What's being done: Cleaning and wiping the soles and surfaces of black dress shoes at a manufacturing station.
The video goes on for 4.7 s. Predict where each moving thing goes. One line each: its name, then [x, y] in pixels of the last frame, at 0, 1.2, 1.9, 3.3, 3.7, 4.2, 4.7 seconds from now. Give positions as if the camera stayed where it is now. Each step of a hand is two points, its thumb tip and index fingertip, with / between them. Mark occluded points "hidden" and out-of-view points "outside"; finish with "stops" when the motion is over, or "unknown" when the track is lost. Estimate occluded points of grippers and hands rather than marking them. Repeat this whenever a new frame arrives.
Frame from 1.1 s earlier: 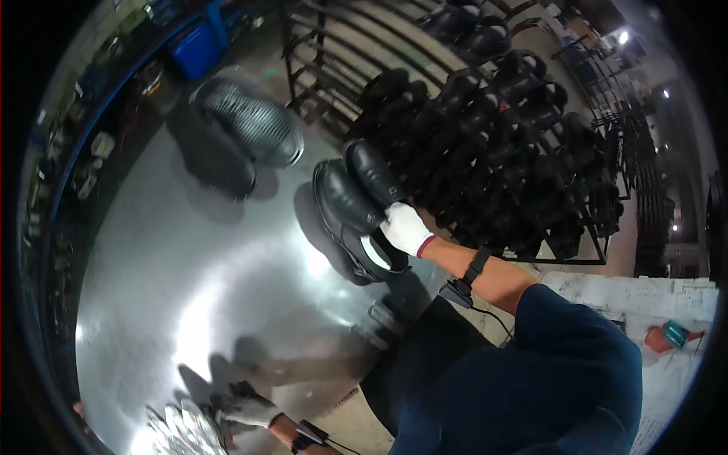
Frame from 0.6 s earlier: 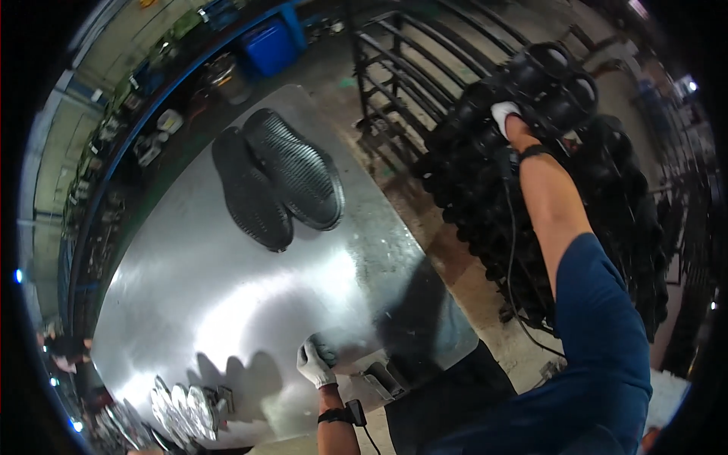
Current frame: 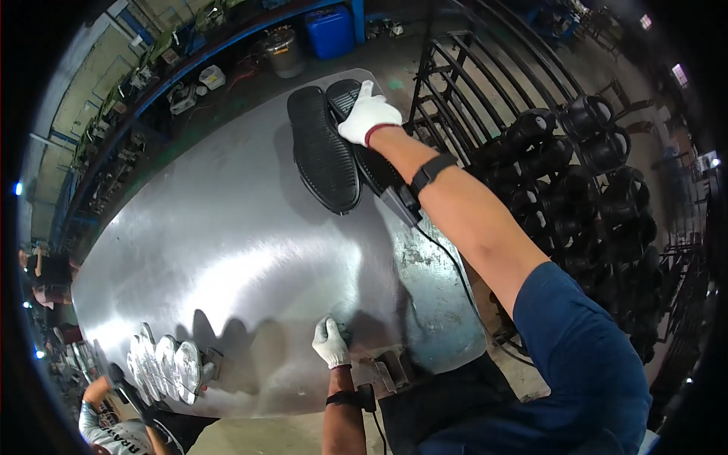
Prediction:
black dress shoe on a metal last: [366, 139] [449, 341] [446, 327] hidden [426, 211] stops
black dress shoe: [323, 149] [323, 149] [323, 149] [323, 149] [346, 136] [391, 252] [403, 277]
metal shoe last with red knob: hidden hidden hidden hidden hidden [317, 277] [318, 306]
left hand: [328, 319]/[331, 316] [359, 313]/[360, 283] [340, 317]/[338, 271] [326, 348]/[331, 341] [334, 342]/[338, 336] [346, 334]/[348, 329] [328, 328]/[339, 314]
right hand: [346, 126]/[377, 82] [450, 303]/[436, 295] [451, 294]/[416, 299] [347, 177]/[379, 135] [310, 160]/[316, 162] [346, 290]/[362, 224] [341, 317]/[350, 256]

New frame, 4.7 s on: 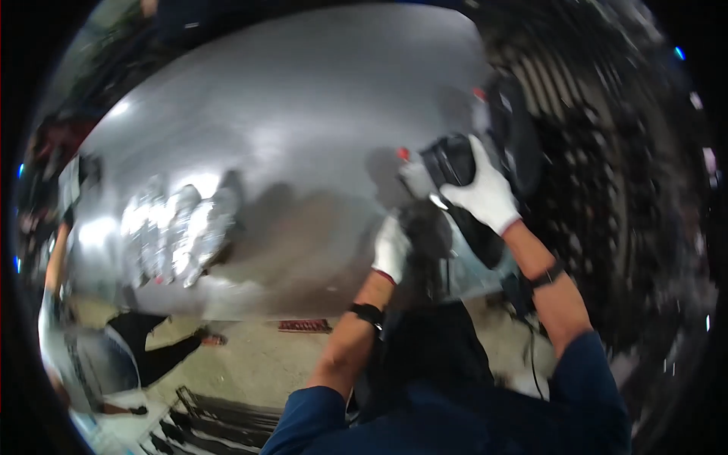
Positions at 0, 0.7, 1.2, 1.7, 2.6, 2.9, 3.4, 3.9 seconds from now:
black dress shoe: [464, 196] [480, 306] [463, 256] [425, 223] [420, 250] [480, 354] [471, 205] [463, 209]
metal shoe last with red knob: [419, 176] [493, 239] [445, 218] hidden hidden [477, 294] [445, 290] [389, 234]
left hand: [391, 219]/[402, 210] [489, 262]/[498, 236] [399, 225]/[410, 217] [396, 178]/[409, 175] [436, 200]/[442, 202] [468, 294]/[471, 277] [435, 209]/[437, 214] [361, 227]/[371, 213]
right hand: [444, 190]/[467, 138] [504, 274]/[484, 266] [486, 240]/[489, 221] [427, 233]/[471, 182] [445, 270]/[473, 232] [481, 379]/[503, 369] [492, 301]/[500, 282] [466, 228]/[468, 212]

